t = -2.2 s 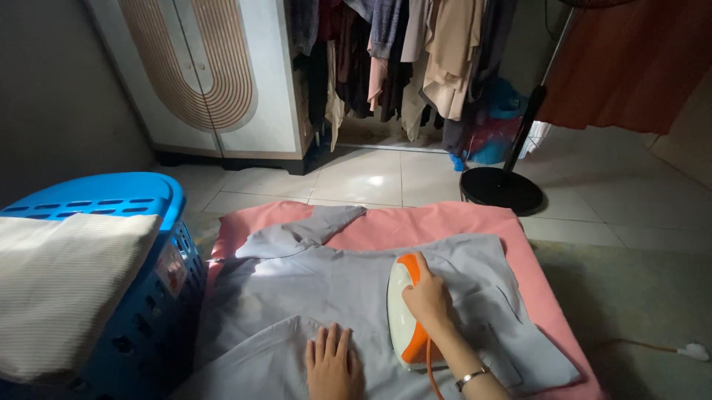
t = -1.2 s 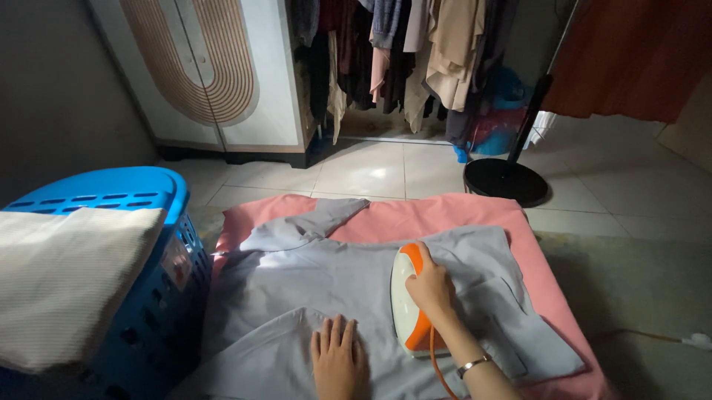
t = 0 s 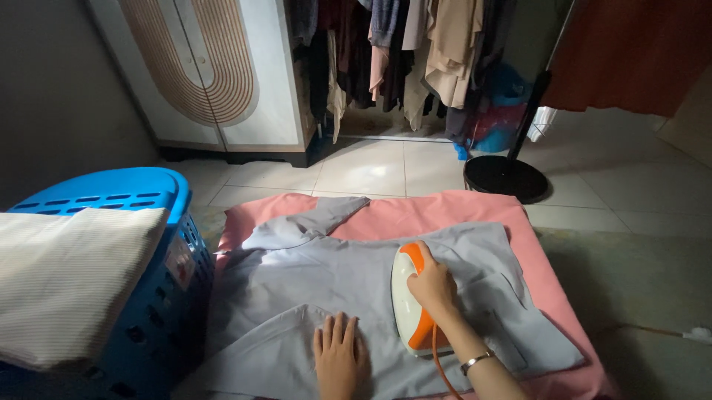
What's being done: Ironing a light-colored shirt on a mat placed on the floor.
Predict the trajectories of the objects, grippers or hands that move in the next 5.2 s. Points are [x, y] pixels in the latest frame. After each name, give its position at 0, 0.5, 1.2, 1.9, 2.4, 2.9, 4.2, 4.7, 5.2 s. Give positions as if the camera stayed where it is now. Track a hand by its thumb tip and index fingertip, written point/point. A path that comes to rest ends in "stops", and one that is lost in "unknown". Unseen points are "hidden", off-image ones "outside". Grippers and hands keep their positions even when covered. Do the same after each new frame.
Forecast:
left hand: [357, 340]/[351, 317] [357, 341]/[351, 318] [357, 343]/[351, 319] [359, 341]/[353, 319] [359, 343]/[354, 319] [358, 338]/[352, 316] [359, 335]/[351, 313] [344, 307]/[327, 285] [339, 304]/[320, 282]

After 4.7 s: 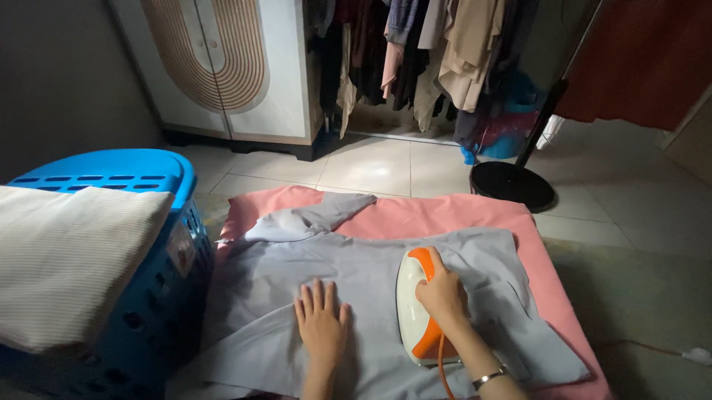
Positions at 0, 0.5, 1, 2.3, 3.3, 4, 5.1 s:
orange and white iron: [423, 304] [429, 302] [451, 297] [443, 299] [441, 296] [440, 298] [439, 305]
right hand: [426, 282]/[430, 247] [434, 280]/[438, 244] [457, 274]/[470, 242] [447, 277]/[451, 244] [445, 277]/[449, 242] [442, 277]/[445, 246] [442, 283]/[448, 248]

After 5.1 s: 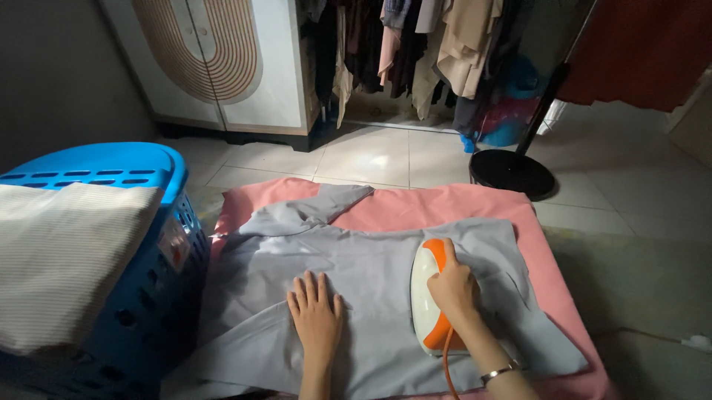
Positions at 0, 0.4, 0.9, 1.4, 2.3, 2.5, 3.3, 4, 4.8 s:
orange and white iron: [436, 294] [434, 282] [433, 293] [432, 289] [424, 301] [424, 299] [414, 290] [406, 293] [400, 292]
right hand: [439, 272]/[445, 237] [436, 260]/[441, 230] [437, 271]/[441, 238] [434, 268]/[439, 236] [427, 281]/[426, 240] [426, 280]/[424, 240] [416, 274]/[409, 234] [412, 276]/[399, 238] [405, 274]/[392, 236]

